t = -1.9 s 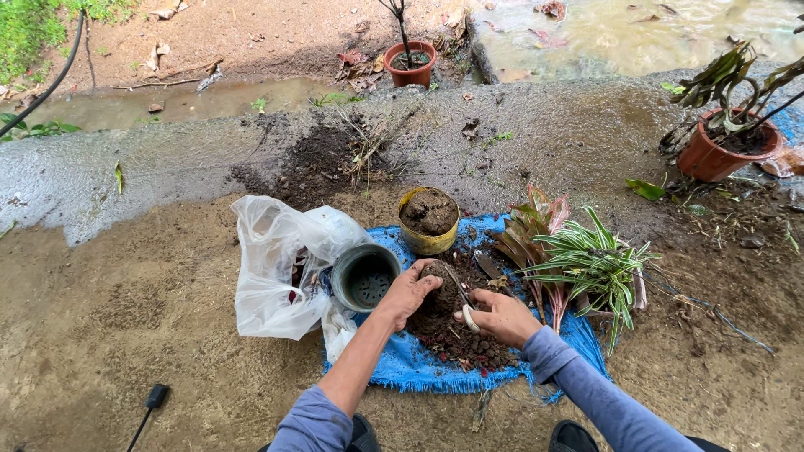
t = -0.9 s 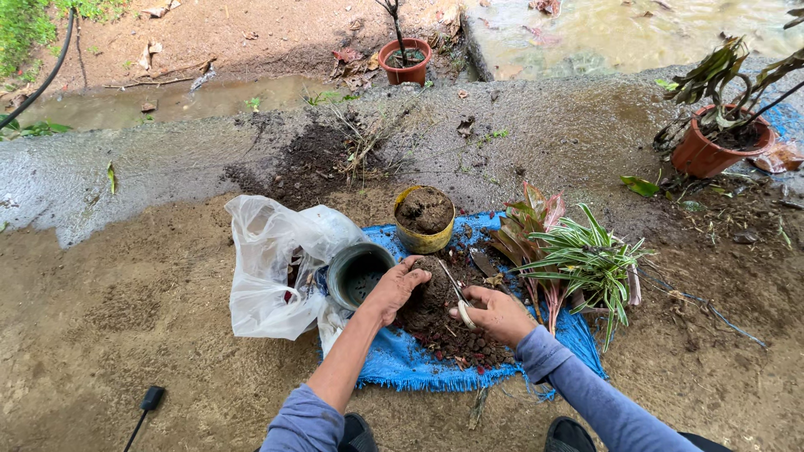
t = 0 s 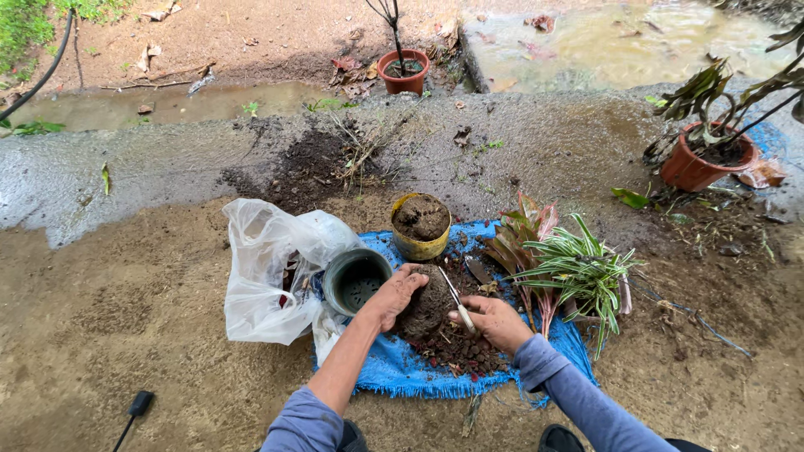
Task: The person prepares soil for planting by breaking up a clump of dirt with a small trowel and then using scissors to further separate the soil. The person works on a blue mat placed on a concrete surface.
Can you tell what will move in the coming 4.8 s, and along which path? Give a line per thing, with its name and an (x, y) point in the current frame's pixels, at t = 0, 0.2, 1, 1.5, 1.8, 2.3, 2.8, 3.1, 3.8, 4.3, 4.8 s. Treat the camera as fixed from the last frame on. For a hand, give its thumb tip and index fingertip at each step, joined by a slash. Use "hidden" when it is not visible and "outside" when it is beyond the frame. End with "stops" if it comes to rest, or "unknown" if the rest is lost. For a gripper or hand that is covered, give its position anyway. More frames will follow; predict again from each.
white-handled scissors: (459, 304) (462, 302) (466, 317) (456, 313) stops
large brown soil clump: (425, 299) (429, 298) (421, 273) (418, 274) (412, 273) (416, 276) stops
left hand: (426, 278)/(427, 270) (431, 273)/(431, 270) (427, 267)/(394, 257) (436, 276)/(407, 260) (421, 272)/(398, 263) (426, 272)/(405, 255) (422, 271)/(399, 264) (428, 269)/(411, 263) (424, 271)/(406, 265) (415, 267)/(401, 270) (420, 268)/(406, 267)
right hand: (453, 316)/(452, 309) (455, 309)/(452, 311) (455, 333)/(477, 314) (446, 330)/(463, 315) (448, 325)/(453, 317) (450, 331)/(467, 308) (448, 330)/(448, 329) (451, 333)/(467, 313) (446, 333)/(462, 315) (448, 326)/(446, 326) (447, 334)/(457, 320)

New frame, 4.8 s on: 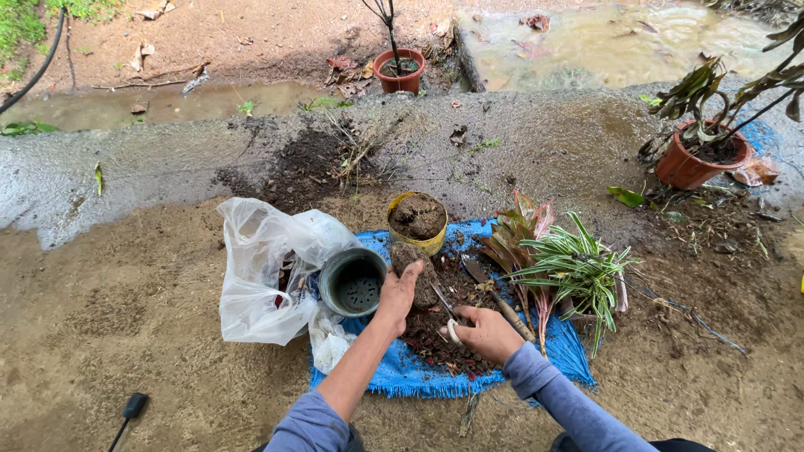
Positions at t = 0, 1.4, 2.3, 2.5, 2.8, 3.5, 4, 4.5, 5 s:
left hand: (417, 264)/(403, 263) (413, 258)/(411, 260) (418, 263)/(395, 260) (427, 271)/(399, 261) (428, 276)/(391, 265) (428, 274)/(385, 270) (421, 271)/(387, 263) (424, 273)/(402, 258) (418, 269)/(389, 260)
right hand: (444, 330)/(454, 316) (448, 316)/(452, 312) (450, 317)/(460, 315) (445, 324)/(463, 311) (450, 320)/(453, 321) stops

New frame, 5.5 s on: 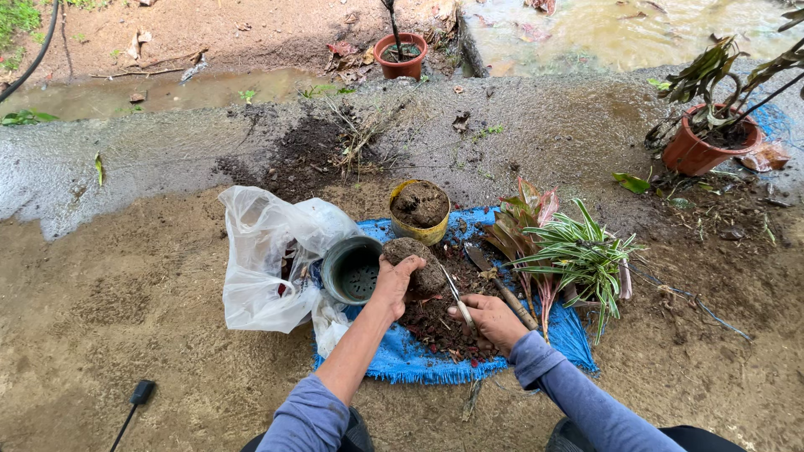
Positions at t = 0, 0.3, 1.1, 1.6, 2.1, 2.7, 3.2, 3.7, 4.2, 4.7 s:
large brown soil clump: (416, 265) (412, 260) (418, 261) (418, 266) (419, 268) (421, 290) (425, 295) (418, 291) stops
left hand: (421, 262)/(399, 252) (418, 256)/(394, 249) (424, 258)/(407, 247) (422, 261)/(410, 250) (422, 265)/(393, 254) (409, 273)/(401, 272) (413, 287)/(414, 270) (405, 275)/(409, 275) (413, 272)/(411, 271) (409, 269)/(409, 269)
right hand: (452, 310)/(452, 314) (455, 303)/(454, 309) (454, 304)/(452, 305) (453, 310)/(451, 307) (443, 310)/(447, 317) (458, 319)/(464, 303) (461, 329)/(472, 304) (456, 324)/(453, 312) (456, 324)/(467, 303) (460, 312)/(458, 321)

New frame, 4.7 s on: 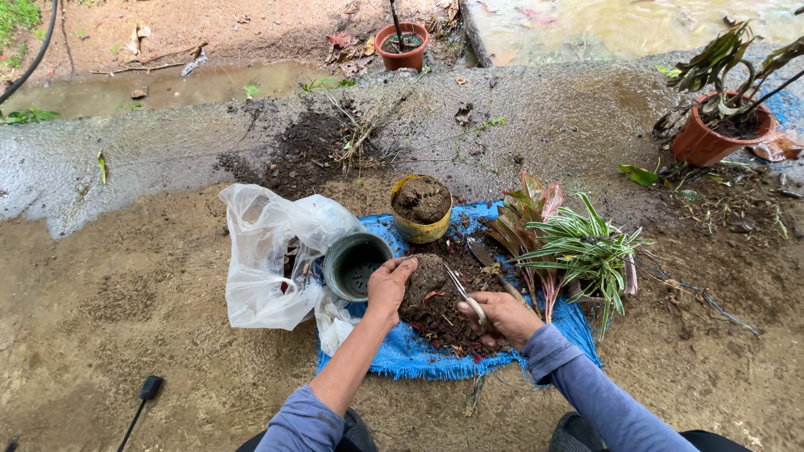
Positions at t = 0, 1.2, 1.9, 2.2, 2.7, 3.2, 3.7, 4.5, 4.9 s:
left hand: (412, 263)/(412, 263) (423, 263)/(425, 266) (423, 264)/(422, 263) (421, 265)/(415, 254) (434, 267)/(419, 255) (428, 266)/(413, 255) (432, 266)/(417, 258) (422, 262)/(411, 258) (425, 260)/(413, 252)
right hand: (463, 306)/(462, 314) (461, 320)/(474, 294) (462, 312)/(465, 307) (459, 321)/(474, 305) (459, 317)/(472, 292) (458, 311)/(464, 296) (461, 311)/(463, 299) (460, 310)/(455, 313) (456, 318)/(467, 302)

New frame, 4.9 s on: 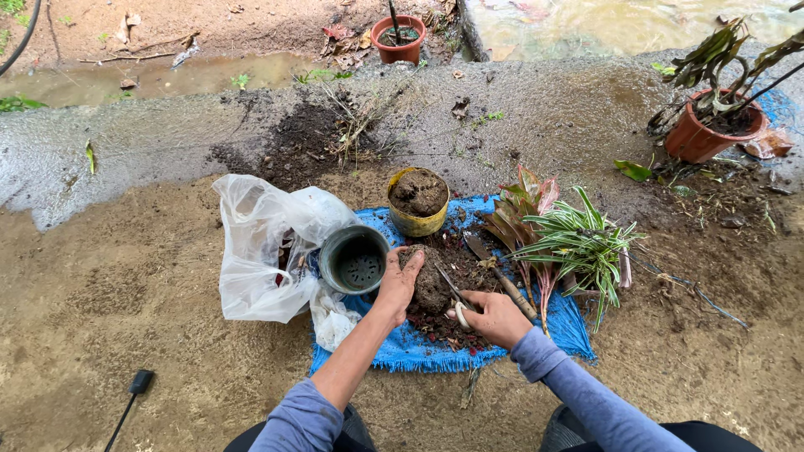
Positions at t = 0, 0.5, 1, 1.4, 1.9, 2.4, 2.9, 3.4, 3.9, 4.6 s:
left hand: (421, 255)/(409, 247) (420, 255)/(408, 248) (406, 247)/(398, 243) (403, 245)/(394, 242) (406, 246)/(400, 243) (416, 250)/(411, 244) (415, 252)/(406, 245) (426, 256)/(416, 248) (415, 253)/(411, 249) (424, 260)/(419, 258)
right hand: (452, 314)/(463, 297) (457, 307)/(457, 302) (452, 319)/(454, 299) (450, 312)/(448, 304) (451, 314)/(451, 301) (448, 319)/(462, 297) (456, 303)/(451, 312) (451, 315)/(465, 295) (458, 304)/(453, 306) (456, 315)/(452, 303)

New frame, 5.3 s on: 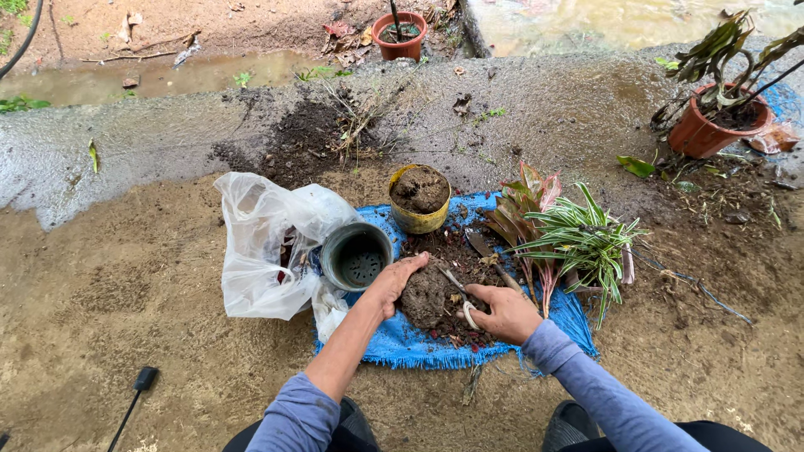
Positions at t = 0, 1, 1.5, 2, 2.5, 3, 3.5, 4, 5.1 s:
large brown soil clump: (425, 295) (421, 291) (417, 289) (416, 291) (418, 291) (418, 290) (413, 294) (417, 286) (415, 255)
left hand: (426, 255)/(431, 262) (420, 259)/(425, 263) (418, 256)/(422, 259) (413, 259)/(421, 260) (418, 261)/(421, 260) (413, 260)/(419, 264) (419, 259)/(422, 262) (418, 255)/(421, 259) (422, 251)/(407, 237)

